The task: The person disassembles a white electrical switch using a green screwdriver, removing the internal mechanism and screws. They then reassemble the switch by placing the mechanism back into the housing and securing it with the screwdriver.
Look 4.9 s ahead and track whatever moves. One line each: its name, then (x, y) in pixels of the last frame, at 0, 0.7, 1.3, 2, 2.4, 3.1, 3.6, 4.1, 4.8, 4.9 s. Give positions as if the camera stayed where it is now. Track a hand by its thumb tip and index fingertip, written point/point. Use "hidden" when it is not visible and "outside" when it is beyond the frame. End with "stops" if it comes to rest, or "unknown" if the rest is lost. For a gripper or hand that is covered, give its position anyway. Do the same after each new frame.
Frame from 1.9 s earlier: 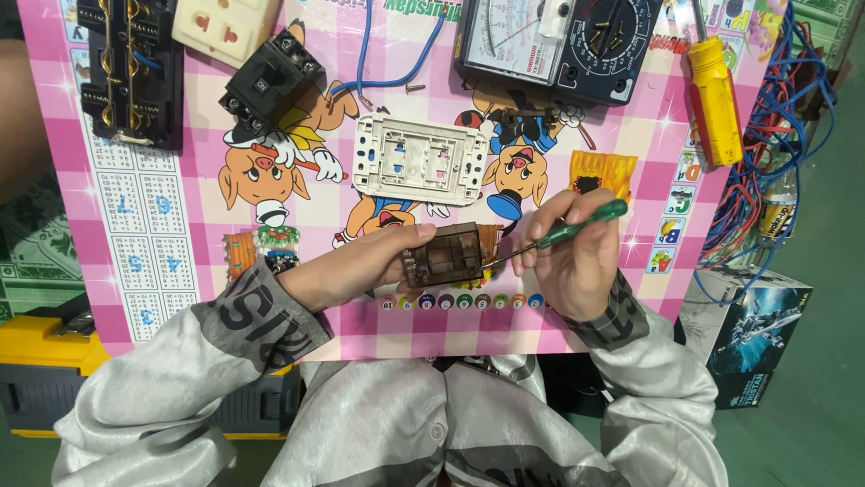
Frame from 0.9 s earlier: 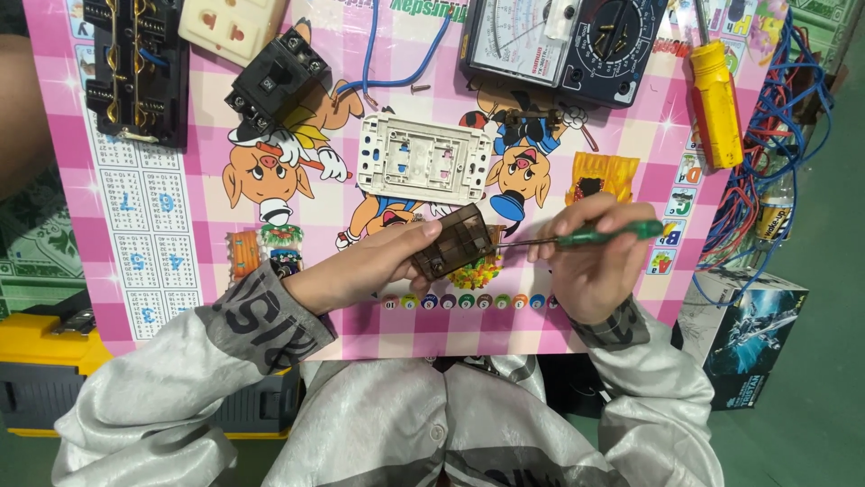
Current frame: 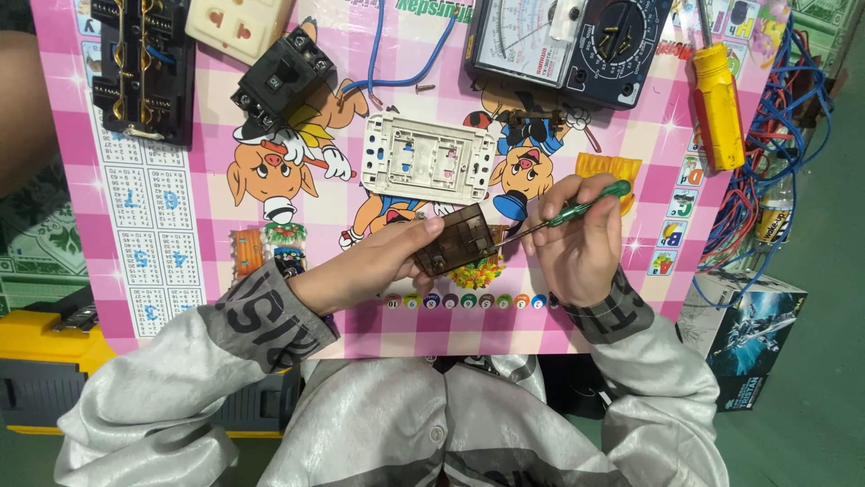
green-handled screwdriver: (565, 215) (591, 252) (609, 239) (592, 224) (592, 219) (595, 226) (583, 228) (562, 266) (541, 261) (541, 259)
translucent brown switch housing: (454, 239) (454, 239) (452, 243) (452, 246) (437, 215) (464, 237) (449, 258) (454, 264) stops
left hand: (445, 219)/(464, 263) (437, 222)/(454, 265) (431, 224)/(448, 263) (433, 221)/(456, 258) (447, 254)/(439, 175) (451, 253)/(460, 221) (458, 279)/(466, 246) (452, 284)/(471, 248) (444, 274)/(474, 251) (443, 274)/(473, 250)
right hand: (616, 197)/(585, 196) (641, 261)/(615, 250) (678, 247)/(650, 232) (626, 219)/(621, 202) (630, 211)/(631, 198) (635, 219)/(626, 208) (622, 221)/(610, 210) (602, 274)/(595, 265) (571, 271)/(568, 259) (572, 266)/(568, 255)

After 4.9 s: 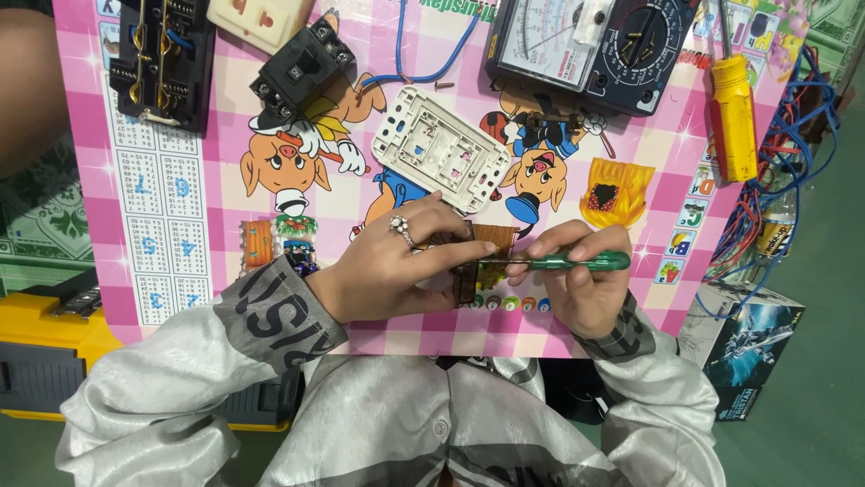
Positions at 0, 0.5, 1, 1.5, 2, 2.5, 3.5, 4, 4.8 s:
green-handled screwdriver: (554, 262) (545, 246) (541, 231) (605, 260) (606, 275) (625, 327) (575, 236) (567, 234) (559, 214)
translucent brown switch housing: (465, 268) (466, 268) (467, 259) (475, 252) (482, 249) (482, 249) (436, 269) stops
brass contact strip: hidden hidden hidden hidden hidden hidden (447, 231) (469, 228) (511, 270)
left hand: (454, 273)/(487, 250) (459, 278)/(487, 235) (463, 283)/(479, 215) (466, 282)/(477, 235) (468, 271)/(475, 239) (464, 277)/(468, 238) (425, 215)/(414, 203) (452, 217)/(449, 204) (497, 278)/(498, 257)
right hand: (585, 271)/(581, 259) (566, 250)/(563, 240) (557, 226)/(554, 220) (633, 265)/(630, 256) (626, 291)/(630, 281) (639, 352)/(653, 339) (548, 219)/(568, 190) (501, 237)/(506, 207) (521, 287)/(522, 260)

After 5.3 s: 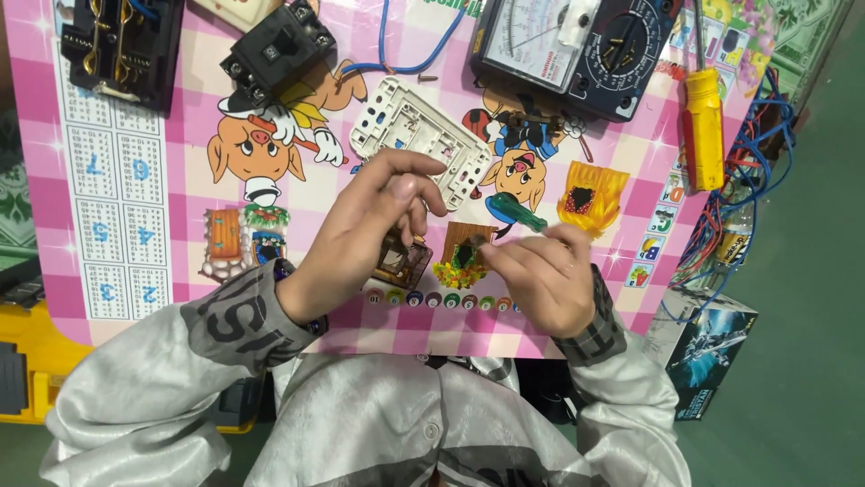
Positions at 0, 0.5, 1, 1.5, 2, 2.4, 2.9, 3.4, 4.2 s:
translucent brown switch housing: (403, 262) (403, 262) (403, 262) (403, 262) (403, 262) (403, 262) (403, 262) (412, 272) (457, 239)
brass contact strip: (528, 119) (528, 119) (528, 119) (539, 133) (603, 201) (608, 187) (584, 158) (576, 165) (507, 241)
brass contact strip: (495, 238) (498, 229) (501, 221) (504, 212) stops
left hand: (404, 184)/(439, 167) (436, 233)/(455, 202) (441, 237)/(461, 219) (441, 230)/(463, 219) (441, 228)/(460, 221) (443, 229)/(462, 222) (460, 246)/(462, 222) (417, 318)/(418, 254) (431, 195)/(434, 196)
right hand: (496, 255)/(484, 247) (505, 240)/(494, 232) (478, 268)/(490, 224) (549, 149)/(559, 133) (626, 187)/(599, 169) (617, 202)/(641, 171) (589, 164)/(599, 150) (594, 165)/(604, 150) (526, 256)/(530, 251)

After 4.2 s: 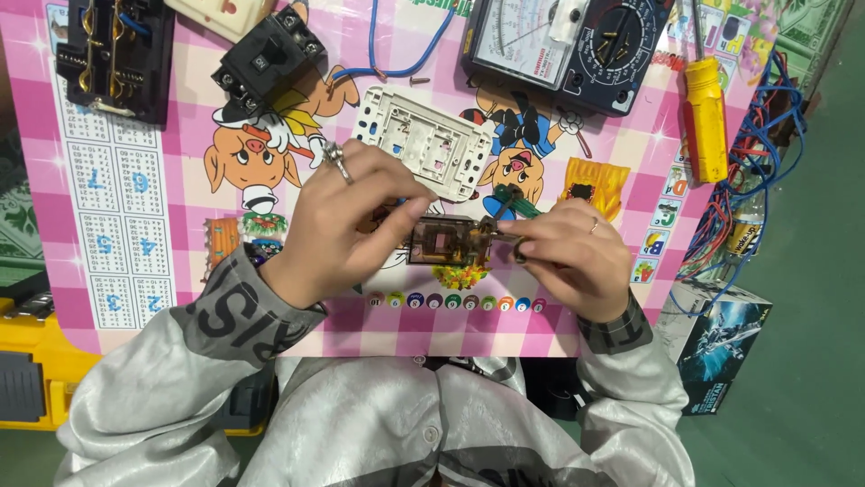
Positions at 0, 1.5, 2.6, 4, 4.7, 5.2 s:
translucent brown switch housing: (449, 241) (445, 246) (450, 255) (466, 249) stops
brass contact strip: (503, 239) (470, 239) (549, 199) (528, 218) (487, 235) (514, 237)
left hand: (421, 198)/(424, 199) (411, 262)/(417, 222) (446, 317)/(421, 256) (450, 281)/(443, 227) stops
right hand: (522, 254)/(526, 249) (480, 241)/(479, 240) (554, 223)/(580, 209) (548, 237)/(553, 222) (498, 239)/(494, 246) (539, 255)/(534, 238)

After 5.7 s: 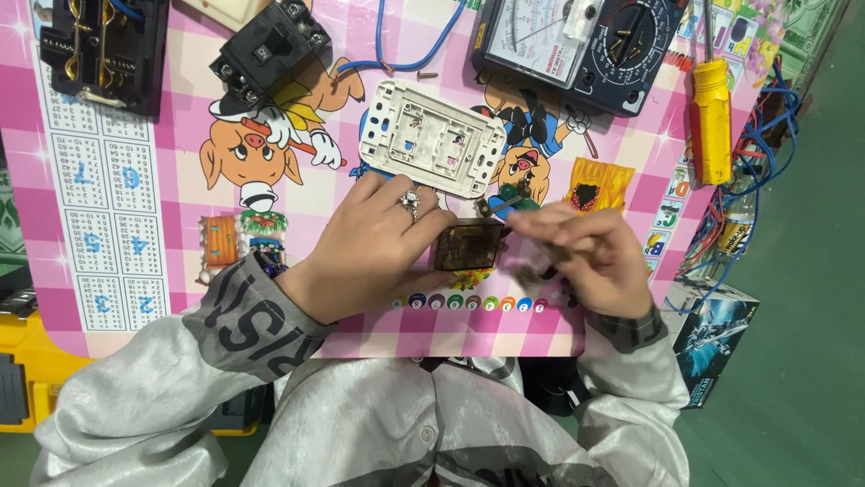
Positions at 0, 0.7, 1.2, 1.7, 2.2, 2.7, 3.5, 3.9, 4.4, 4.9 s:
translucent brown switch housing: (469, 246) (462, 243) (465, 247) (465, 256) (461, 229) (462, 232) (473, 242) (470, 240) stops
brass contact strip: (543, 246) (491, 238) (480, 236) (475, 250) hidden hidden hidden hidden hidden hidden
brass contact strip: (495, 202) (495, 202) (495, 202) (495, 202) (495, 202) (528, 168) (519, 260) (489, 261) (479, 257) hidden
left hand: (463, 277)/(446, 221) (451, 268)/(433, 218) (476, 280)/(456, 223) (474, 302)/(460, 231) (444, 250)/(454, 198) (431, 259)/(453, 201) (476, 303)/(474, 248) (478, 302)/(471, 264) (457, 262)/(465, 241) (446, 297)/(467, 220)
right hand: (557, 248)/(558, 243) (494, 235)/(495, 234) (501, 228)/(500, 235) (496, 237)/(499, 247) (484, 240)/(481, 218) (542, 190)/(549, 165) (519, 303)/(520, 252) (479, 275)/(491, 253) (495, 268)/(499, 250) (486, 261)/(490, 250)

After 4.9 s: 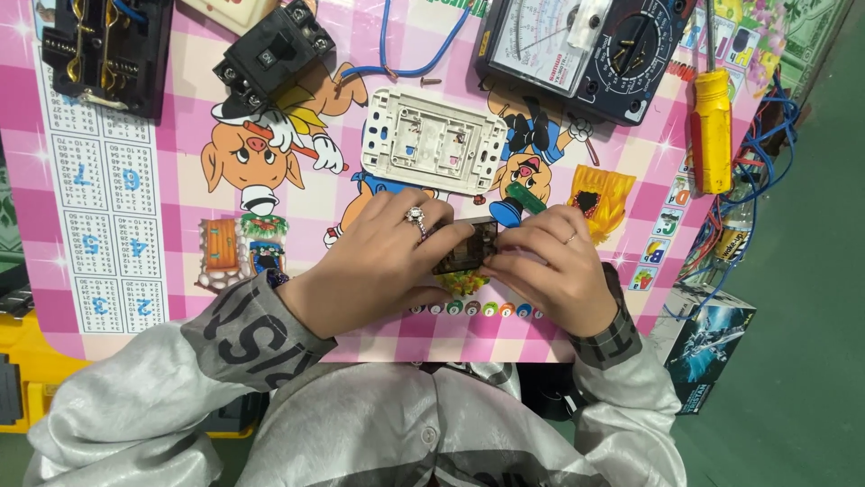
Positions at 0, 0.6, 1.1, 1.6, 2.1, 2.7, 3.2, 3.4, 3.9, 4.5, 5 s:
green-handled screwdriver: (530, 202) (542, 216) (572, 258) (553, 272) (545, 287) (542, 279) (539, 281) (537, 276) (541, 281) (498, 278) (524, 289)
left hand: (447, 303)/(469, 227) (441, 268)/(471, 220) (449, 255)/(458, 208) (449, 259)/(455, 212) (443, 265)/(453, 208) (438, 270)/(453, 204) (441, 266)/(454, 206) (444, 272)/(459, 212) (441, 269)/(457, 214) (453, 269)/(462, 213) (444, 272)/(460, 215)
right hand: (487, 268)/(491, 256) (530, 226)/(546, 209) (562, 265)/(581, 252) (530, 271)/(554, 281) (520, 280)/(555, 288) (522, 270)/(546, 270) (513, 276)/(532, 270) (503, 280)/(538, 264) (520, 283)/(540, 264) (474, 284)/(490, 261) (543, 309)/(561, 303)

